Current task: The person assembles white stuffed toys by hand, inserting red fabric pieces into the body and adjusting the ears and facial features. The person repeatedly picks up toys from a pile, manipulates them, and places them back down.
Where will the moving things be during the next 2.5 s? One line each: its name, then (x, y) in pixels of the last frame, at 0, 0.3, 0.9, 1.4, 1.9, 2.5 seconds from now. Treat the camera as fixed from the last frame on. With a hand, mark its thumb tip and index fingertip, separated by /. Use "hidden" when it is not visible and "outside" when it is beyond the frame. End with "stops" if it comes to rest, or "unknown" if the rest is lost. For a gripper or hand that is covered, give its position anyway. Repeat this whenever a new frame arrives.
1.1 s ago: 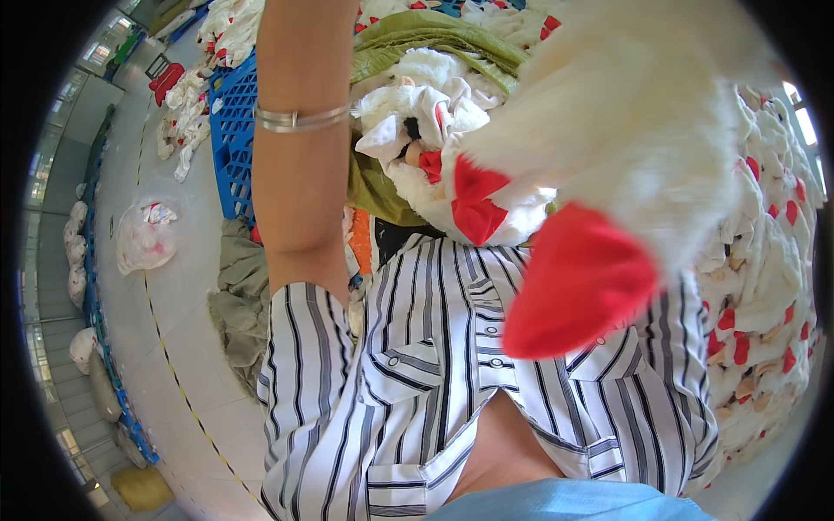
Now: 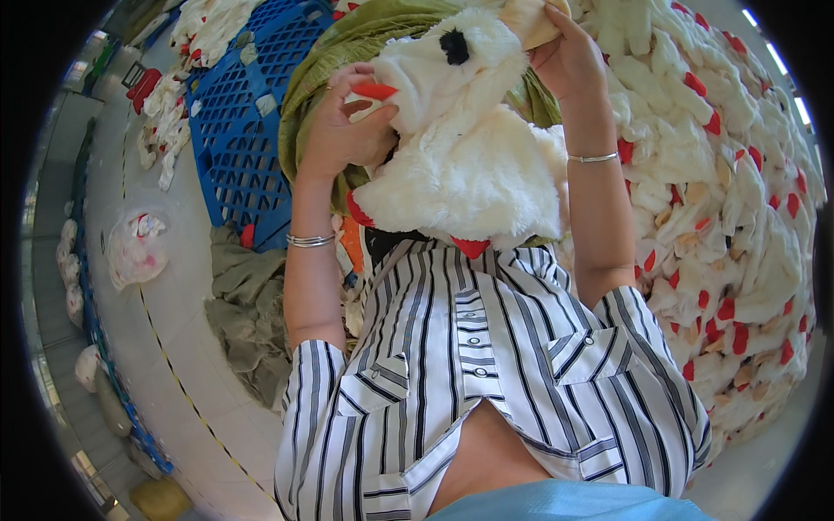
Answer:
white plush lamb toy with red paws: (456, 137) (458, 129) (437, 165) (468, 184) (488, 186) (478, 192)
left hand: (382, 103)/(375, 84) (391, 120)/(374, 132) (471, 209)/(469, 195) (374, 247)/(394, 242) (369, 291)/(374, 295) (363, 263)/(368, 262)
right hand: (552, 5)/outside outside (453, 70)/(440, 73) (501, 61)/(484, 62) (514, 53)/(496, 59) (491, 58)/(477, 55)

